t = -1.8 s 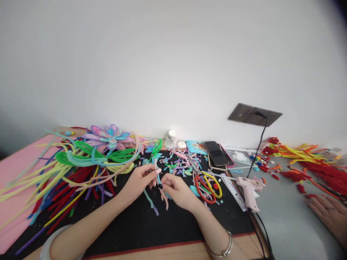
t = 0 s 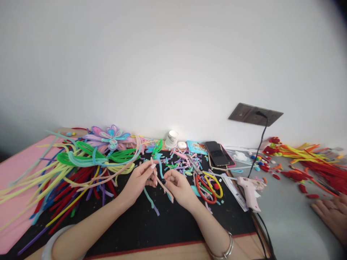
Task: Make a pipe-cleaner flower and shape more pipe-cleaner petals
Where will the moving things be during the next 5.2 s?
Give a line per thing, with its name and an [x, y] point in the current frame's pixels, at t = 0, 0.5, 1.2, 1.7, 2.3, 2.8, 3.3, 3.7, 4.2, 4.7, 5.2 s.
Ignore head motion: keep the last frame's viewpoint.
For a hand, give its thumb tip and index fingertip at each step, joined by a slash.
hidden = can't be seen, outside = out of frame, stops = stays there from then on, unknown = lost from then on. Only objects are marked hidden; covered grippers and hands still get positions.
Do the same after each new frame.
blue and pink pipe cleaner pair: [160, 180] [159, 179] [159, 176] [161, 169] stops
left hand: [157, 166]/[159, 163] [157, 166]/[160, 166] [160, 168]/[157, 174] [157, 165]/[156, 169] [155, 163]/[155, 167] [156, 165]/[156, 170] [154, 164]/[154, 168] [156, 165]/[156, 170] [152, 161]/[153, 164] stops
right hand: [165, 183]/[166, 181] [164, 185]/[163, 184] [166, 183]/[165, 191] [175, 169]/[174, 180] [177, 168]/[179, 175] [182, 167]/[187, 177] [182, 165]/[183, 172] [184, 168]/[187, 175] [178, 169]/[175, 179] [174, 175]/[181, 182] [175, 180]/[175, 166]

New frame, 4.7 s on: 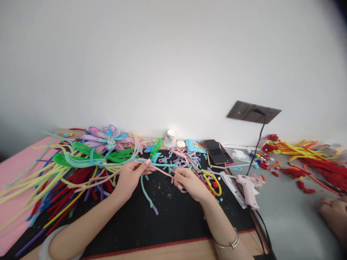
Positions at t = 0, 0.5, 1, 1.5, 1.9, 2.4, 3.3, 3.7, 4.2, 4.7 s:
left hand: [151, 160]/[152, 165] [151, 160]/[151, 163] [152, 161]/[152, 166] [152, 161]/[151, 167] [152, 161]/[152, 167] [153, 161]/[153, 166] [158, 167]/[159, 174] [152, 162]/[155, 168] [153, 162]/[153, 161] [155, 164]/[154, 165]
right hand: [173, 174]/[179, 181] [173, 179]/[173, 165] [176, 168]/[178, 171] [177, 168]/[179, 176] [178, 168]/[177, 172] [176, 168]/[177, 171] [169, 178]/[165, 185] [168, 177]/[163, 182] [171, 174]/[166, 183] [178, 166]/[180, 171]

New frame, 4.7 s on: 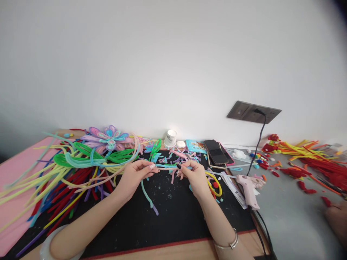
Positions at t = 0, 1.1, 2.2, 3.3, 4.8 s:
blue and pink pipe cleaner pair: [160, 166] [163, 192] [160, 198] [162, 177] [169, 178]
left hand: [155, 164]/[154, 165] [169, 194]/[163, 206] [168, 194]/[168, 202] [163, 176]/[161, 183] [163, 186]/[164, 190]
right hand: [179, 166]/[180, 171] [168, 179]/[171, 181] [164, 189]/[167, 188] [170, 177]/[164, 178] [175, 172]/[177, 174]

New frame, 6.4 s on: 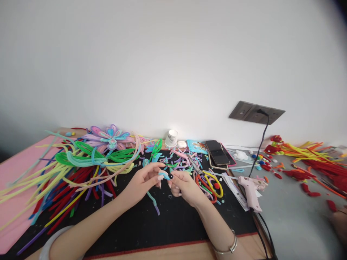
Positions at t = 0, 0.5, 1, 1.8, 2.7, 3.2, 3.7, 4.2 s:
blue and pink pipe cleaner pair: [164, 176] [160, 181] [137, 155] [144, 160] [150, 164] [148, 163] [153, 167] hidden
mint green pipe cleaner: [150, 196] [150, 196] [145, 181] [155, 178] [169, 172] [167, 177] [169, 175] [173, 172]
left hand: [162, 176]/[166, 170] [159, 172]/[162, 183] [141, 156]/[141, 165] [151, 160]/[150, 168] [155, 166]/[155, 169] [152, 165]/[155, 160] [156, 170]/[160, 166] [161, 175]/[159, 187]
right hand: [170, 175]/[172, 186] [161, 178]/[161, 190] [156, 196]/[149, 190] [164, 183]/[162, 178] [178, 168]/[174, 174] [174, 171]/[171, 178] [172, 171]/[169, 177] [168, 174]/[166, 178]

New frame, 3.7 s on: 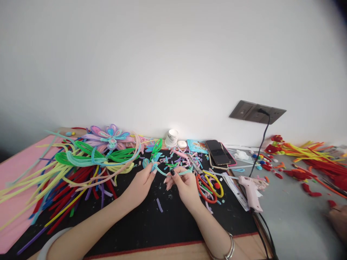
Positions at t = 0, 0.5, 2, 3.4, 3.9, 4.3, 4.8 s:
blue and pink pipe cleaner pair: [153, 167] hidden [162, 183] [163, 187] [162, 183] [162, 181] hidden
left hand: [156, 169]/[160, 166] [161, 175]/[159, 187] [161, 181]/[157, 188] [164, 189]/[156, 193] [161, 185]/[156, 188] [160, 181]/[155, 187] [159, 179]/[156, 185]
right hand: [172, 171]/[169, 177] [168, 174]/[166, 178] [169, 174]/[171, 176] [172, 172]/[174, 174] stops

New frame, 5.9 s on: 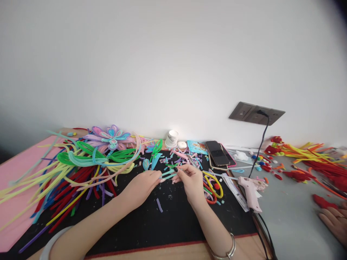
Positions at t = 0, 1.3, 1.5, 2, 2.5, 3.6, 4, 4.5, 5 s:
left hand: [160, 178]/[158, 185] [161, 177]/[158, 189] [159, 175]/[156, 187] [160, 176]/[155, 189] [161, 176]/[160, 190] [164, 181]/[160, 192] [163, 178]/[159, 189] stops
right hand: [176, 168]/[177, 170] [172, 177]/[174, 177] [171, 180]/[174, 178] [167, 183]/[167, 175] [168, 179]/[165, 180] [169, 178]/[174, 185] [169, 176]/[169, 179] [167, 179]/[171, 189] [167, 178]/[170, 187]

